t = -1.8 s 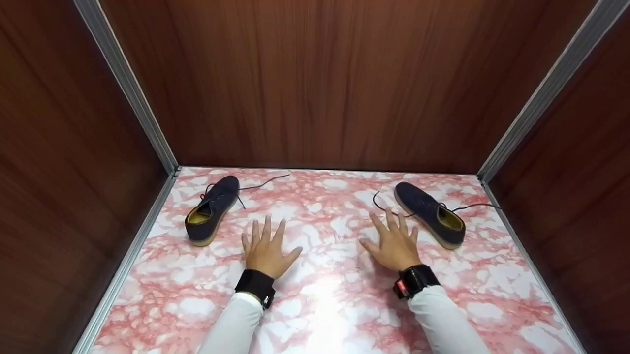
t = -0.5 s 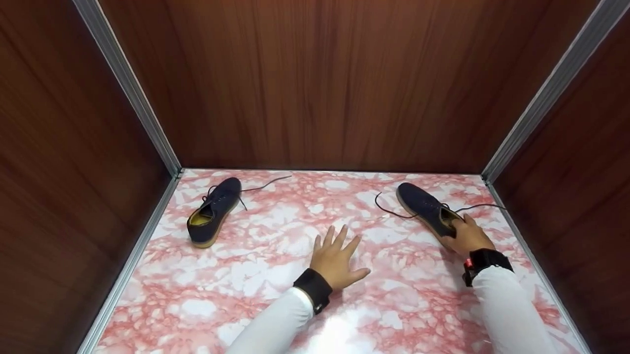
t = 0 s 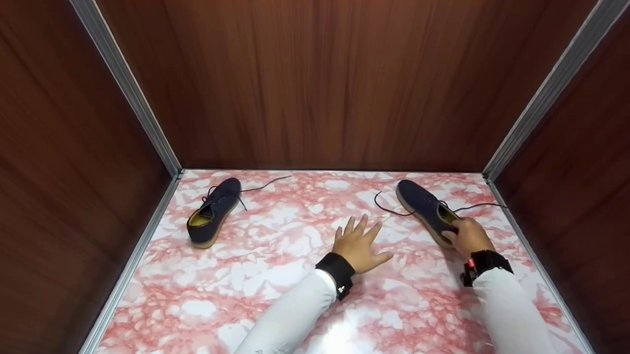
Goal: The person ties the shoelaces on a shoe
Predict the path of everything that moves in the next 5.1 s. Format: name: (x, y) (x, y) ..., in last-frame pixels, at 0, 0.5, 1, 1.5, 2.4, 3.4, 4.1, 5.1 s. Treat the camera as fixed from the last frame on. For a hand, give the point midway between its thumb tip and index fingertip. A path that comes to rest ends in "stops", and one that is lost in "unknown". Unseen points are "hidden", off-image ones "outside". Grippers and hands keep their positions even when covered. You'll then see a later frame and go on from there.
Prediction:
navy lace-up shoe with yellow lining: (428, 211) (403, 205) (374, 201) (350, 208) (328, 216) (315, 215) (322, 222) (336, 243)
left hand: (391, 234) (376, 214) (362, 199) (340, 195) (326, 202) (312, 198) (319, 202) (338, 222)
right hand: (450, 228) (429, 222) (400, 222) (378, 233) (351, 251) (356, 229) (365, 202) (347, 209)

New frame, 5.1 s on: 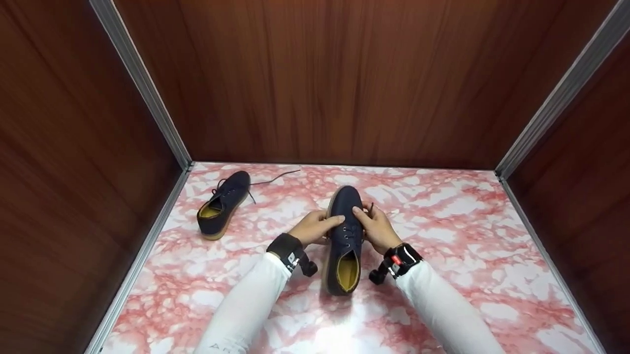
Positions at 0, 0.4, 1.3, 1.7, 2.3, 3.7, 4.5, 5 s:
left hand: (348, 216) (322, 203) (330, 226) (335, 231) (338, 229) (315, 205) (321, 226) (331, 215)
right hand: (356, 204) (361, 207) (356, 212) (354, 213) (361, 225) (380, 210) (382, 215) (384, 210)

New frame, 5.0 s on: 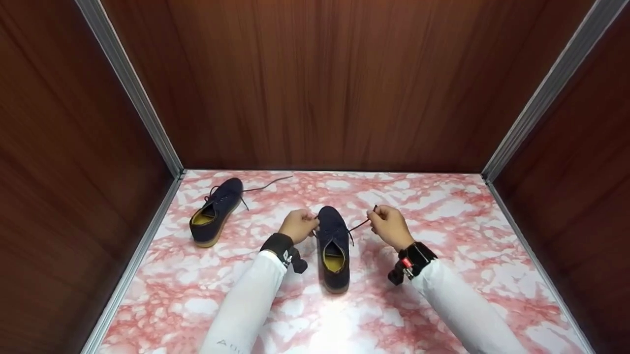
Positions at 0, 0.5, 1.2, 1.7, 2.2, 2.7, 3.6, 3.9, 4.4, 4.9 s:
left hand: (323, 220) (334, 210) (340, 213) (345, 216) (350, 218) (348, 218) (342, 217) stops
right hand: (376, 213) (372, 202) (362, 195) (360, 191) (352, 186) (345, 185) (369, 210) (361, 226) (354, 236) (361, 232)

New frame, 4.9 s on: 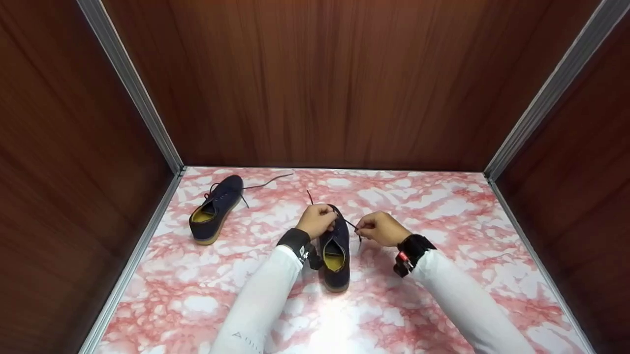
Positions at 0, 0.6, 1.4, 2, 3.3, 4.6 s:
left hand: (340, 214) (337, 211) (335, 213) (335, 213) (330, 216) (325, 223)
right hand: (362, 230) (366, 228) (362, 217) (356, 216) (344, 232) (354, 222)

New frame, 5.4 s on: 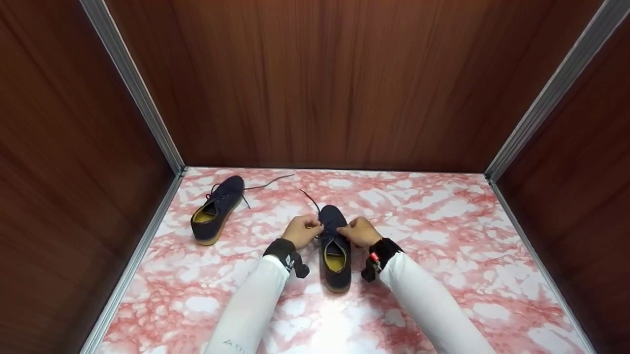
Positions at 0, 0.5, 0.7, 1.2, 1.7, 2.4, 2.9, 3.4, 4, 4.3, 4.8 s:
left hand: (328, 225) (328, 225) (326, 225) (326, 225) (326, 225) (325, 226) (327, 225) (330, 219) (328, 207) stops
right hand: (347, 231) (350, 230) (350, 223) (354, 203) (352, 191) (356, 192) (355, 193) (362, 192) (357, 200) stops

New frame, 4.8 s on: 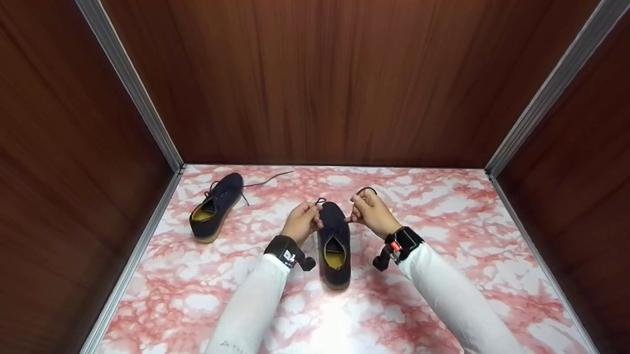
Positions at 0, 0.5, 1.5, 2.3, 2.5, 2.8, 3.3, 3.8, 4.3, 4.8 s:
left hand: (325, 205) (322, 206) (315, 218) (315, 213) (317, 212) (319, 215) stops
right hand: (358, 196) (365, 198) (372, 208) (366, 210) (366, 211) (366, 214) (369, 211) (372, 208) (374, 205) (376, 203)

